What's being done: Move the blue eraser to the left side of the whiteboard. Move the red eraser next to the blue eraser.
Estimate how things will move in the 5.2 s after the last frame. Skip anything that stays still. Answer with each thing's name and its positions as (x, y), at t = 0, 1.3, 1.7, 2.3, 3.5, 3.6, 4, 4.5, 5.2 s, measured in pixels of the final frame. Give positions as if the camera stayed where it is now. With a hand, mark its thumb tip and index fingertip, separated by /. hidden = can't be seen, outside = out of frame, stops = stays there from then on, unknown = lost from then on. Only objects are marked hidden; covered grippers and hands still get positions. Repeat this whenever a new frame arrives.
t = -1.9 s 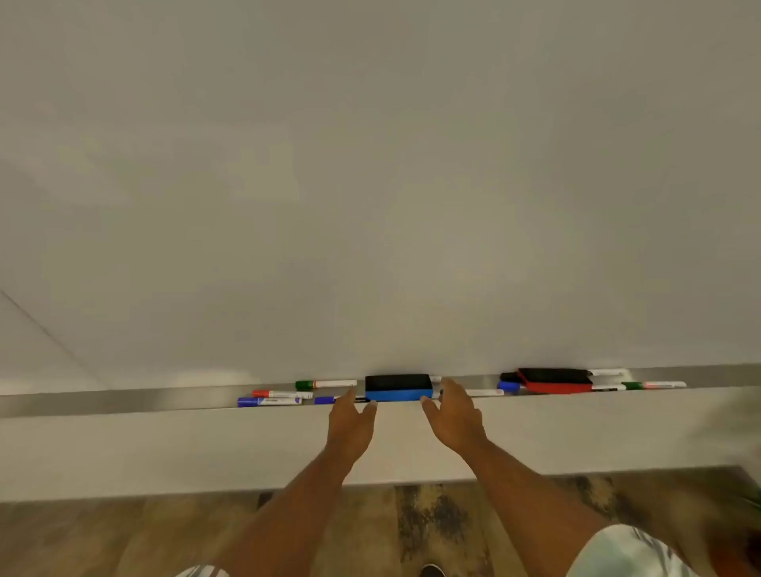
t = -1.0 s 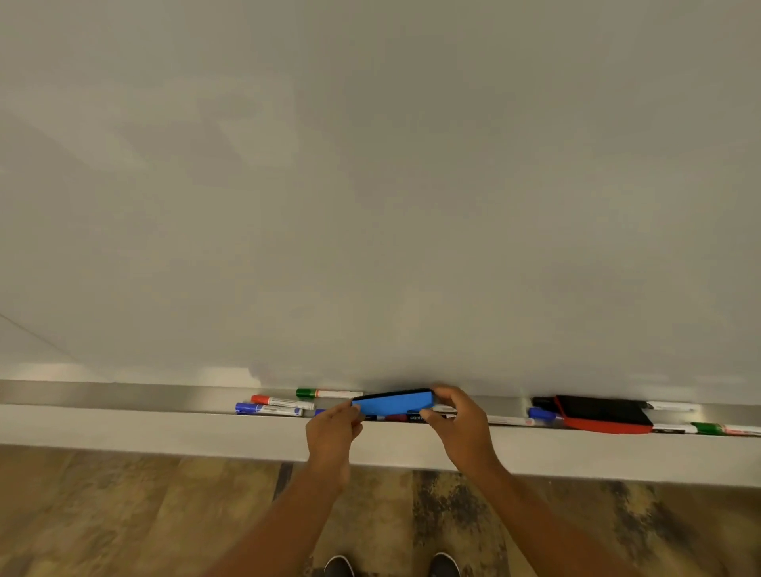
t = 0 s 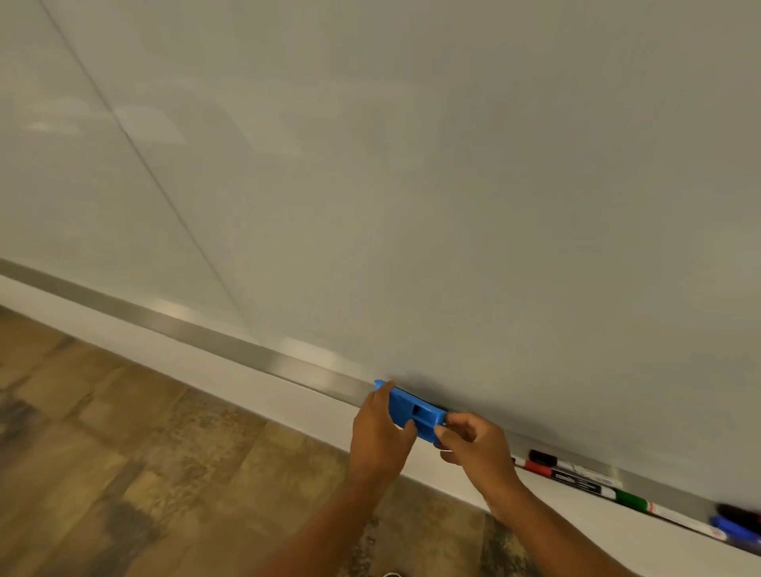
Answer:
blue eraser: (413, 412) (304, 371) (293, 369) stops
red eraser: outside outside outside outside (760, 518) (734, 508) (624, 471) (494, 443) (330, 378)
left hand: (412, 419)/(389, 382) (309, 378)/(295, 356) (442, 439)/(437, 411) (717, 532)/(725, 531) (719, 496)/(712, 500) (691, 480)/(684, 484) (575, 432)/(582, 441) (513, 450)/(478, 423) (340, 401)/(320, 382)
right hand: (438, 429)/(441, 421) (512, 471)/(535, 449) (552, 475)/(577, 459) outside outside outside (681, 489)/(679, 480) (523, 453)/(529, 454) (494, 454)/(492, 453)

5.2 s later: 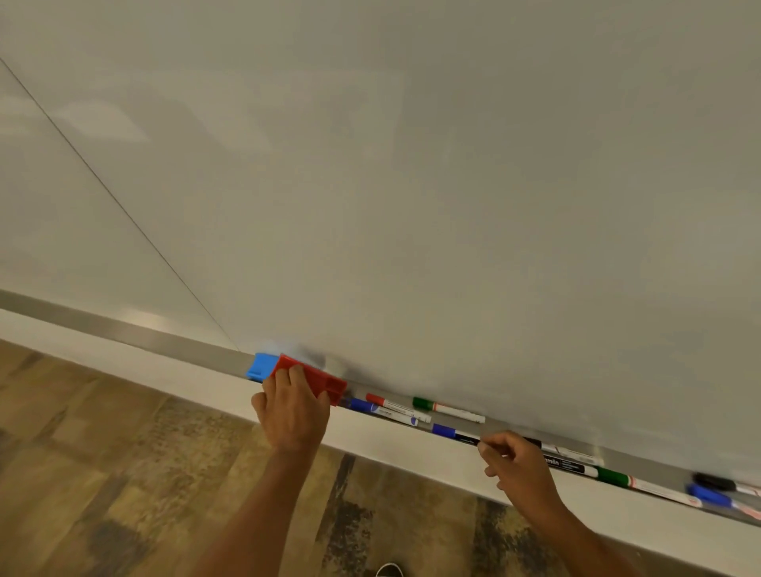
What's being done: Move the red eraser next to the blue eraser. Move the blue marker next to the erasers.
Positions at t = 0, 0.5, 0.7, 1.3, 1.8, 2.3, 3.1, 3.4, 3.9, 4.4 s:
red eraser: (313, 379) (336, 384) (351, 392) (352, 392) (345, 389) stops
blue-capped marker with blue label: (383, 413) (383, 413) (383, 413) (383, 413) (383, 413) (426, 426) (410, 421) stops
blue-capped marker with black label: (459, 435) (459, 435) (459, 435) (459, 435) (459, 435) (459, 435) (497, 447) (504, 442) (533, 442) (555, 445)
green-capped marker: (448, 410) (448, 410) (448, 410) (448, 410) (448, 410) (448, 410) (448, 410) (448, 410) (477, 420) (506, 430)
left hand: (325, 403)/(302, 385) (343, 397)/(322, 388) (358, 400)/(337, 393) (355, 398)/(342, 402) (358, 394)/(340, 392) (432, 449)/(424, 411) (425, 458)/(419, 415) (454, 468)/(439, 411) (509, 492)/(485, 426) (523, 484)/(494, 422)
right hand: (483, 445)/(480, 444) (491, 453)/(488, 453) (497, 456)/(493, 455) (516, 463)/(513, 464) (543, 461)/(543, 449) (511, 455)/(512, 437) (502, 454)/(499, 441) (510, 451)/(508, 447) (535, 447)/(535, 445) (558, 457)/(558, 448)

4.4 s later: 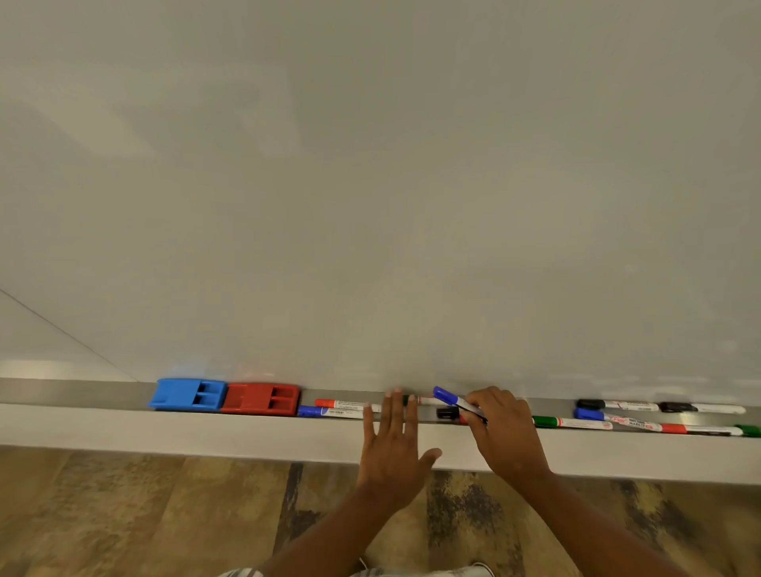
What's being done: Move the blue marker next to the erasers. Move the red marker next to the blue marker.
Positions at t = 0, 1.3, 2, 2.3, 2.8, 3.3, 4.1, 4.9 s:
blue-capped marker with black label: (464, 404) (318, 395) (323, 405) (332, 404) stops
blue-capped marker with red print: (617, 420) (617, 420) (617, 420) (617, 420) (617, 420) (617, 420) (614, 419) (524, 400)
left hand: (441, 446)/(411, 396) (329, 452)/(316, 409) (338, 447)/(328, 403) (345, 440)/(338, 400) (482, 428)/(466, 396) (593, 434)/(564, 406) (615, 424)/(602, 418) (503, 411)/(507, 398)
right hand: (468, 414)/(467, 407) (345, 413)/(339, 405) (345, 418)/(335, 407) (352, 414)/(350, 407) (506, 414)/(517, 403) (656, 439)/(672, 433) (653, 431)/(658, 427) (569, 404)/(571, 409)

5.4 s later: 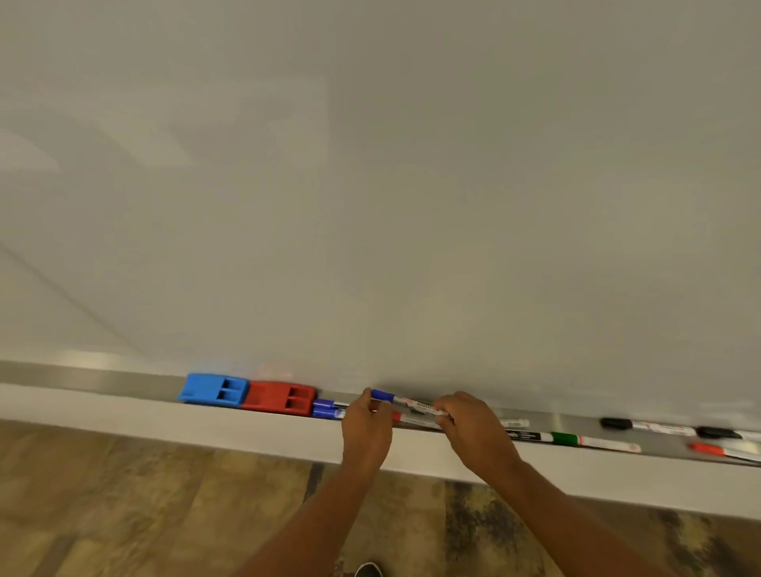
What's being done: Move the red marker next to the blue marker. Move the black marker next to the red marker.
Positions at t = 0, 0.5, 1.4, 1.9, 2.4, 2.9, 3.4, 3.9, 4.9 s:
blue-capped marker with red print: (408, 403) (347, 396) stops
red-capped marker with white barrel: (420, 421) (407, 418) (385, 414) (404, 422) (423, 425) stops
red-capped marker with black label: (527, 435) (527, 435) (527, 435) (527, 435) (527, 435) (527, 435) (522, 435) (555, 430) (595, 460)
red-capped marker with black label: (725, 452) (725, 452) (725, 452) (725, 452) (725, 452) (725, 452) (725, 452) (725, 452) (707, 457)
left hand: (381, 405)/(388, 403) (348, 433)/(348, 386) (349, 433)/(346, 391) unknown
right hand: (439, 411)/(436, 415) (388, 415)/(380, 407) (401, 427)/(395, 415) (417, 445)/(415, 425) (417, 443)/(419, 424) (526, 438)/(530, 433) (538, 440)/(536, 427) (574, 439)/(567, 439) (760, 469)/(739, 445)

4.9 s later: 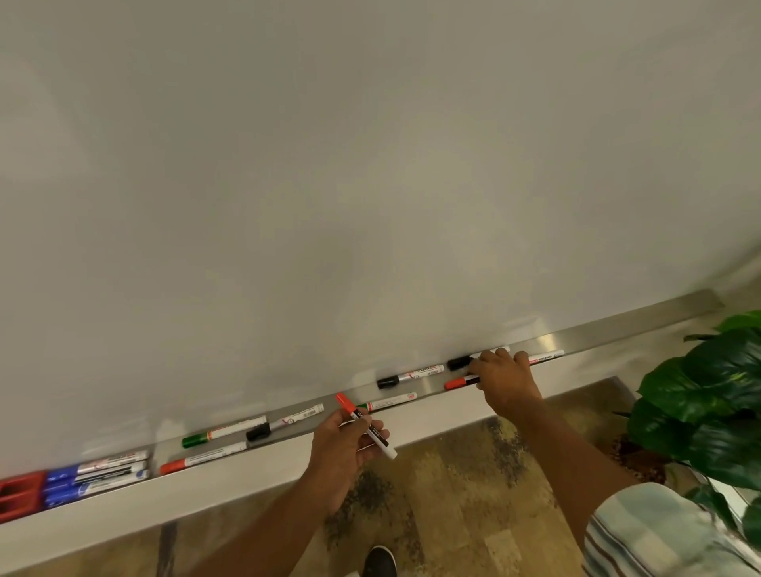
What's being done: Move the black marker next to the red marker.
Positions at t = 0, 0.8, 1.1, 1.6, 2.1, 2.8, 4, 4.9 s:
red-capped marker with black label: (366, 426) (330, 425) (268, 437) (167, 484) (170, 478) (182, 458) (192, 450) (185, 451)
red-capped marker with black label: (468, 381) (340, 402) (280, 424) (180, 471) (180, 464) (191, 445) (192, 441) (186, 443)
green-capped marker: (225, 431) (225, 431) (225, 431) (202, 438) (254, 420) (234, 433) stops
black-capped marker: (285, 421) (285, 421) (285, 421) (285, 420) (258, 437) (247, 441) stops
left hand: (364, 420)/(366, 416) (325, 415)/(335, 407) (271, 428)/(281, 424) (158, 474)/(168, 470) (162, 468)/(171, 462) (179, 445)/(184, 440) (237, 493)/(219, 442) (215, 498)/(201, 447)
right hand: (486, 382)/(474, 368) (338, 411)/(338, 411) (286, 434)/(273, 437) (237, 458)/(224, 438) (274, 446)/(283, 413) (224, 449)/(223, 448) (235, 437)/(232, 448) (221, 446)/(226, 440)

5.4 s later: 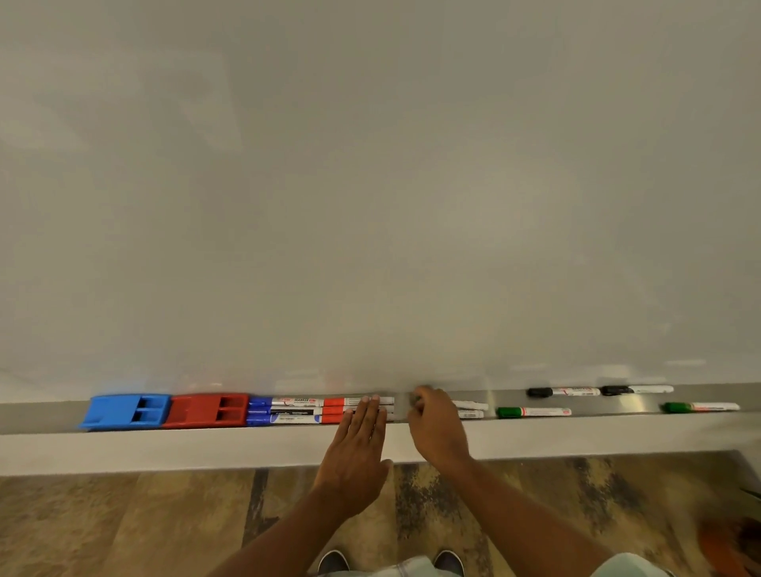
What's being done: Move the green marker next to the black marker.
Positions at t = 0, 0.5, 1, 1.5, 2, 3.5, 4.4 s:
green-capped marker: (466, 406) (466, 406) (457, 404) (494, 409) (529, 414) (544, 412) (544, 412)
black-capped marker: (467, 414) (467, 414) (452, 414) (458, 415) (446, 415) (436, 416) (436, 416)
black-capped marker with red print: (564, 391) (564, 391) (564, 391) (564, 391) (564, 391) (562, 389) (541, 418)
left hand: (392, 453)/(380, 404) (426, 454)/(415, 406) (440, 464)/(435, 415) (435, 463)/(430, 413) (421, 467)/(413, 423) (547, 409)/(527, 394) (548, 407)/(544, 410)
right hand: (416, 405)/(412, 400) (483, 404)/(483, 401) (471, 424)/(466, 411) (500, 418)/(501, 406) (536, 419)/(541, 406) (602, 400)/(585, 393) (678, 403)/(659, 393)

